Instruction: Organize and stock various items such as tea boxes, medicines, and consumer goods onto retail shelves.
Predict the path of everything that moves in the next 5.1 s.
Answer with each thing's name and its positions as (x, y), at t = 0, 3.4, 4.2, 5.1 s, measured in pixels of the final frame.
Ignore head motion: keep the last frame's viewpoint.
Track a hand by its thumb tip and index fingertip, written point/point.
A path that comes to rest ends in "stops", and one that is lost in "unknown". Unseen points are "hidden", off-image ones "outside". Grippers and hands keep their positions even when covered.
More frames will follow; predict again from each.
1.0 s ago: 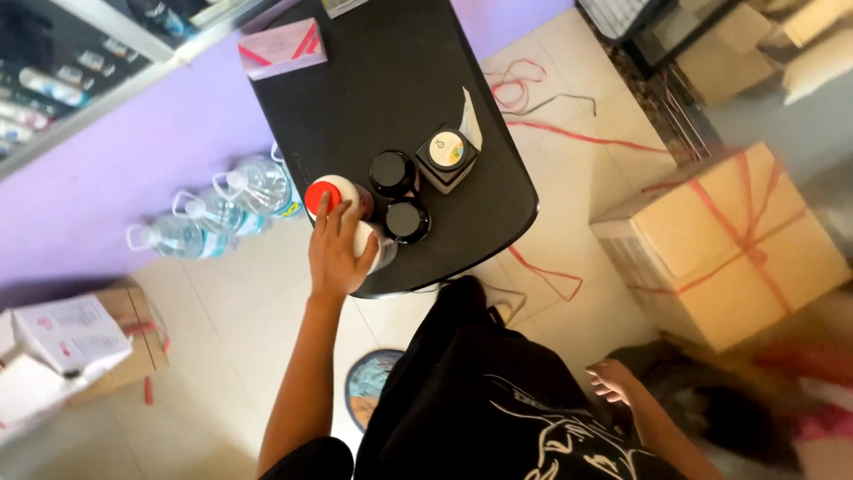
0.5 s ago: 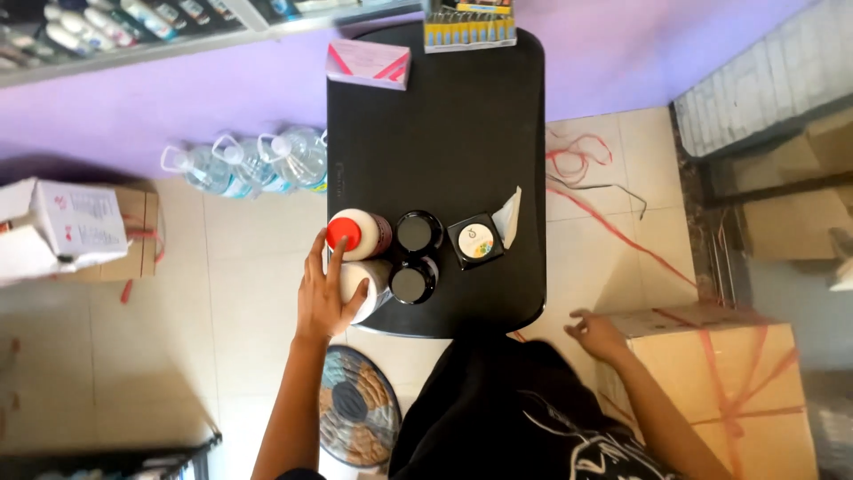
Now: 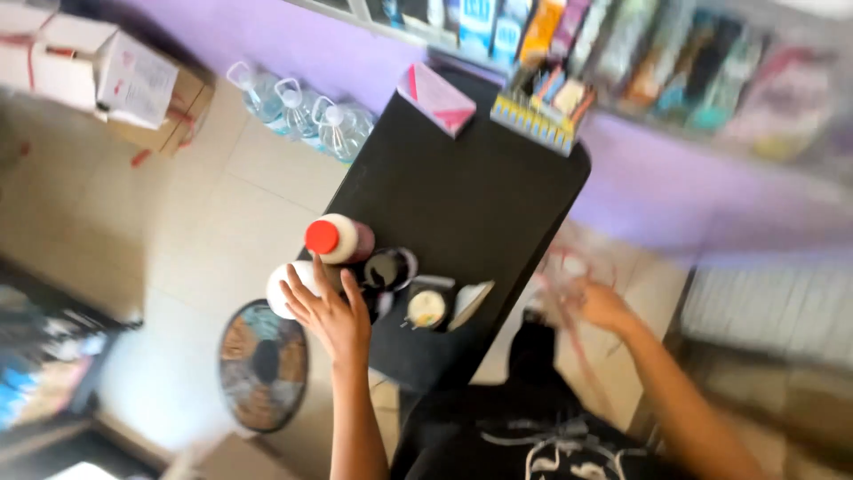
black supplement bottle: (386, 269) (386, 269) (386, 278) (431, 100)
black tea box with round label: (428, 305) hidden (443, 310) (437, 139)
left hand: (347, 274)/(316, 257) (435, 280)/(417, 272) (467, 307)/(404, 302) (458, 145)/(406, 132)

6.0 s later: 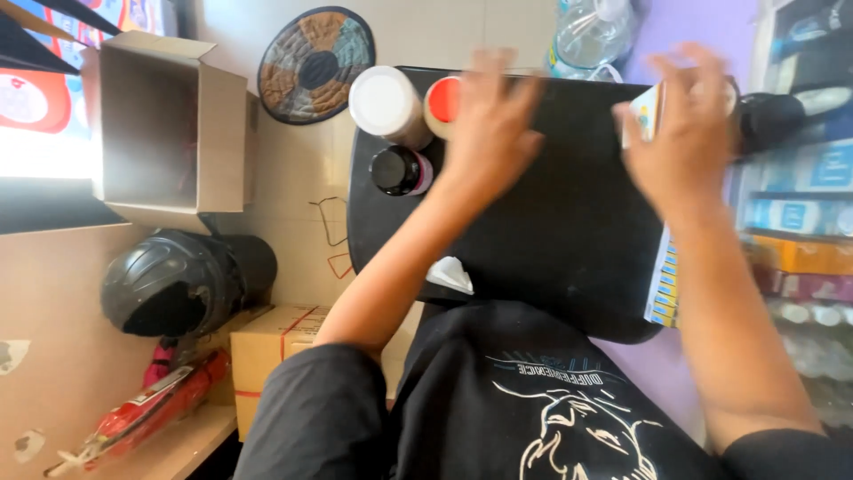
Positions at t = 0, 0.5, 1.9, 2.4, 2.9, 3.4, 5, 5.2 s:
white bottle with red cap: (444, 105) (451, 115) (735, 182) (741, 187) stops
large white-lidded canister: (389, 105) (412, 104) (690, 170) (681, 167) stops
black supplement bottle with pink label: (401, 171) (401, 171) (401, 171) (401, 172) (505, 193) (627, 236) (650, 230) (650, 230)
black tea box with round label: (653, 112) (685, 100) stops
small white and yellow sachet: (450, 276) (450, 276) (450, 276) (420, 277) (523, 272) (666, 260) (662, 268) (662, 268)
left hand: (531, 140)/(539, 66) (419, 138)/(413, 65) (680, 229)/(679, 124) (397, 206)/(396, 145) (508, 219)/(504, 166) (625, 267)/(615, 205) (603, 233)/(635, 264) (616, 234)/(641, 263)
right hand: (630, 122)/(653, 75) (450, 137)/(444, 98) (721, 216)/(764, 162) (433, 305)/(423, 263) (541, 285)/(543, 282) (682, 272)/(688, 270) unknown

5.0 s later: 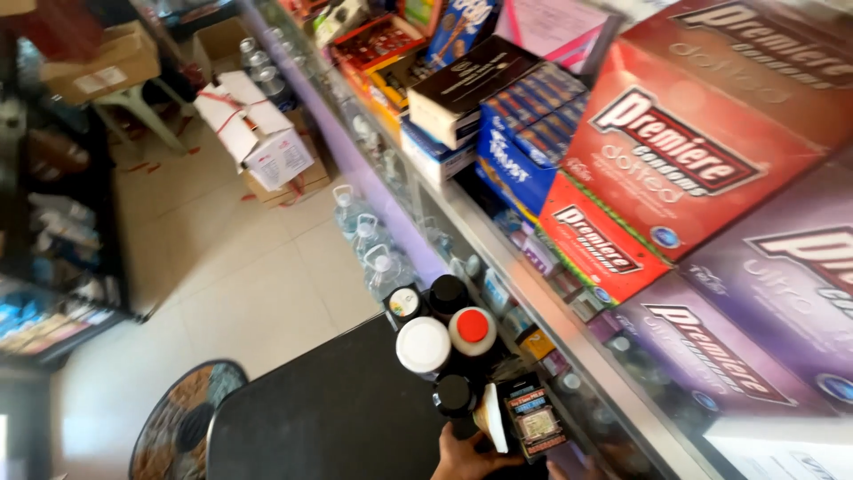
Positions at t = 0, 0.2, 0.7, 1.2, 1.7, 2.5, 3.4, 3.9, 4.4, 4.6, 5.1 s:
left hand: (448, 419)/(492, 424) (455, 413)/(495, 420) (449, 416)/(495, 429) (460, 437)/(485, 448) outside outside unknown

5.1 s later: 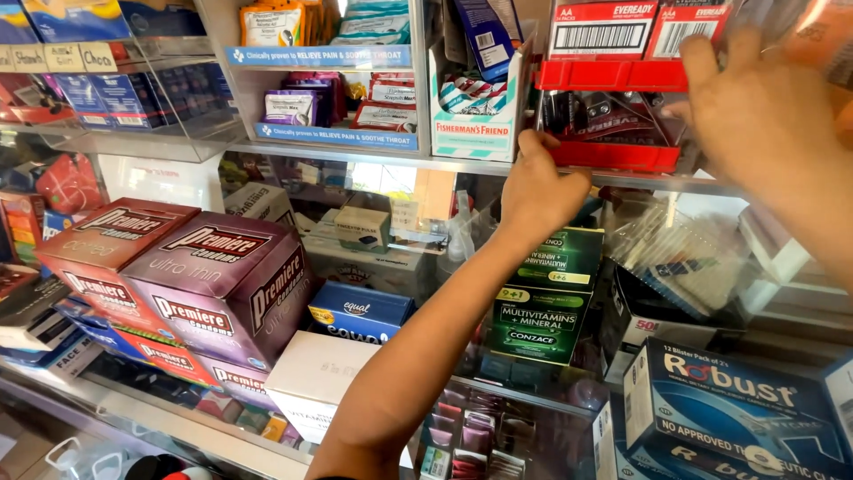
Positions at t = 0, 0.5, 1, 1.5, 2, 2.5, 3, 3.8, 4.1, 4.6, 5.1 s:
red Eveready battery display: (624, 77) (635, 75) (690, 85) (663, 78) (623, 69) (623, 69) (623, 69) (623, 69) (623, 69) hidden hidden
Fisherman's Friend display box: (476, 100) (476, 100) (476, 100) (476, 100) (478, 110) (533, 107) (523, 107) (538, 120) (538, 120) (538, 120) hidden
tiered lozenge rack with blue strips: (327, 56) (327, 56) (327, 56) (327, 56) (327, 56) (327, 56) (335, 58) (380, 58) (399, 59) (414, 60) (381, 50)
left hand: (579, 171)/(545, 141) (605, 190)/(563, 159) (665, 204)/(631, 186) (594, 172)/(580, 160) (458, 159)/(430, 131) (523, 160)/(476, 123) (442, 73)/(393, 36) (485, 105)/(474, 33) (502, 101)/(497, 34) (481, 129)/(475, 38) (78, 128)/(59, 114)
right hand: (671, 104)/(717, 57) (695, 104)/(716, 62) (766, 105)/(783, 73) unknown

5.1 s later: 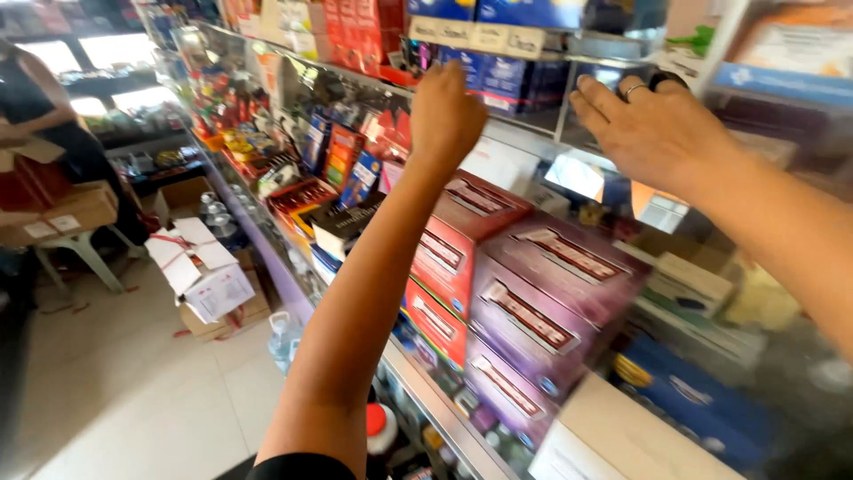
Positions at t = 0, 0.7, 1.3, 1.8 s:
clear acrylic display of blue Trust boxes: (520, 51) (512, 44) (568, 77) (570, 95)
left hand: (472, 98)/(464, 83) (463, 96)/(456, 99) (510, 105)/(506, 104) (461, 108)/(470, 115)
right hand: (626, 130)/(585, 92) (604, 93)/(582, 90) (669, 140)/(670, 116) (667, 163)/(671, 130)

